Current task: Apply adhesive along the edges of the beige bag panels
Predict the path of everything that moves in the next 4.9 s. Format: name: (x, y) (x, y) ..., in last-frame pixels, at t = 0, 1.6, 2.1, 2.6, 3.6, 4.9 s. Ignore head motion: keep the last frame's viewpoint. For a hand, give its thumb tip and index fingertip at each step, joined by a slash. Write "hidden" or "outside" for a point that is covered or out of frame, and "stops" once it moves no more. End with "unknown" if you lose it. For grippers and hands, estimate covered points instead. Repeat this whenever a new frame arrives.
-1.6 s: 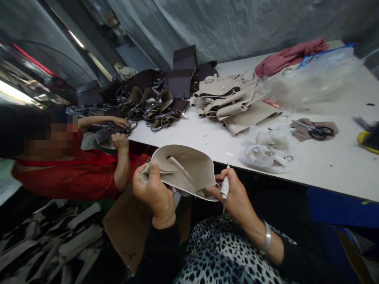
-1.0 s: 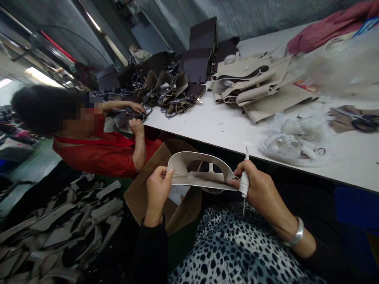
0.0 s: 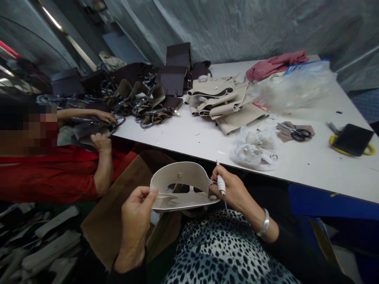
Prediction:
white-wrapped metal applicator tool: (221, 185) (235, 189) (234, 196) (236, 180) (293, 169) (283, 168)
beige leather bag: (182, 188) (186, 202) (183, 232) (194, 208) (228, 201) (222, 198)
right hand: (215, 187)/(216, 183) (219, 183)/(226, 182) (212, 191)/(220, 187) (223, 172)/(230, 173) (272, 157)/(271, 157) (264, 158)/(263, 158)

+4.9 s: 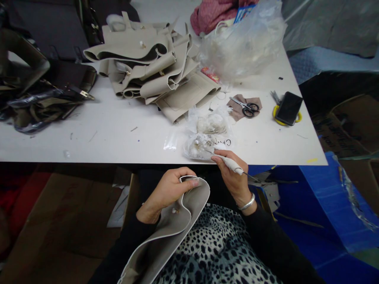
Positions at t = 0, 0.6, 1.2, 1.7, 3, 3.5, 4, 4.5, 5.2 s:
white-wrapped metal applicator tool: (233, 166) (243, 167) (238, 169) (231, 168) (228, 166) (229, 161) (220, 163) (216, 161) (252, 197)
beige leather bag: (169, 230) (172, 234) (173, 238) (176, 234) (161, 227) (159, 231) (160, 233) (162, 235) (169, 244)
left hand: (199, 181)/(197, 183) (203, 184)/(201, 184) (204, 186)/(201, 187) (204, 188)/(203, 190) (184, 175)/(181, 177) (186, 178)/(181, 179) (190, 180)/(185, 183) (191, 182)/(187, 182) (195, 192)/(192, 192)
right hand: (214, 157)/(213, 155) (224, 165)/(218, 171) (218, 171)/(214, 176) (212, 172)/(210, 179) (213, 157)/(211, 156) (209, 162)/(204, 169) (201, 165)/(198, 173) (200, 164)/(196, 172) (221, 191)/(214, 190)

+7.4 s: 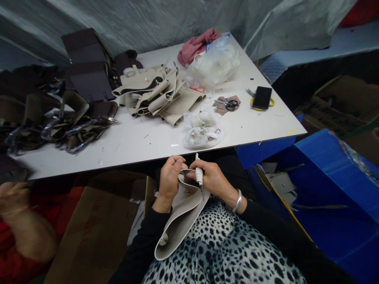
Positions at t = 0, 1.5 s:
white-wrapped metal applicator tool: (199, 174) (213, 178)
left hand: (180, 159)/(182, 161) (201, 176)/(195, 176)
right hand: (187, 173)/(191, 174) (199, 177)/(200, 179)

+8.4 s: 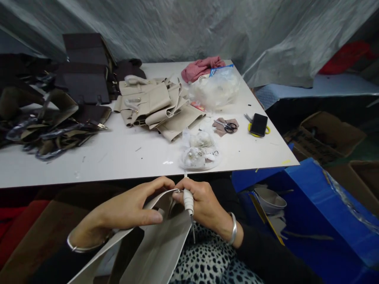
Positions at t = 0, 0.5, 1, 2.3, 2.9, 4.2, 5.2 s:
white-wrapped metal applicator tool: (188, 200) (188, 192) (221, 173) (215, 168) (216, 168) (210, 162) (213, 175)
beige leather bag: (148, 245) (163, 219) (169, 213) (166, 214) (164, 219) (171, 223) (163, 217)
right hand: (172, 196)/(174, 199) (173, 185)/(176, 191) (204, 167)/(199, 162) (202, 162)/(202, 162) (203, 163)/(203, 162) (198, 168)/(200, 177) (203, 165)/(201, 166)

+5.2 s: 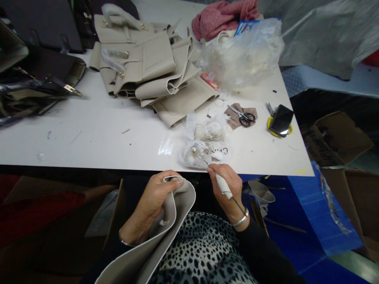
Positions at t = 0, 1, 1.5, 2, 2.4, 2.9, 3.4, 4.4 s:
white-wrapped metal applicator tool: (223, 185) (230, 177) (232, 169) (221, 168) (220, 173) (221, 228) (265, 237) (178, 263)
beige leather bag: (154, 237) (151, 242) (148, 247) (147, 253) (150, 253) (149, 266) outside hidden
left hand: (184, 181)/(181, 182) (183, 181)/(181, 182) (184, 184)/(180, 185) (186, 188)/(182, 190) (189, 189)/(184, 190) (190, 194)/(185, 192) (197, 208)/(189, 203) unknown
right hand: (211, 170)/(207, 170) (212, 165)/(210, 166) (212, 167)/(207, 172) (201, 172)/(198, 180) (199, 176)/(197, 183) (199, 213)/(194, 212) (241, 210)/(231, 202) outside/(150, 244)

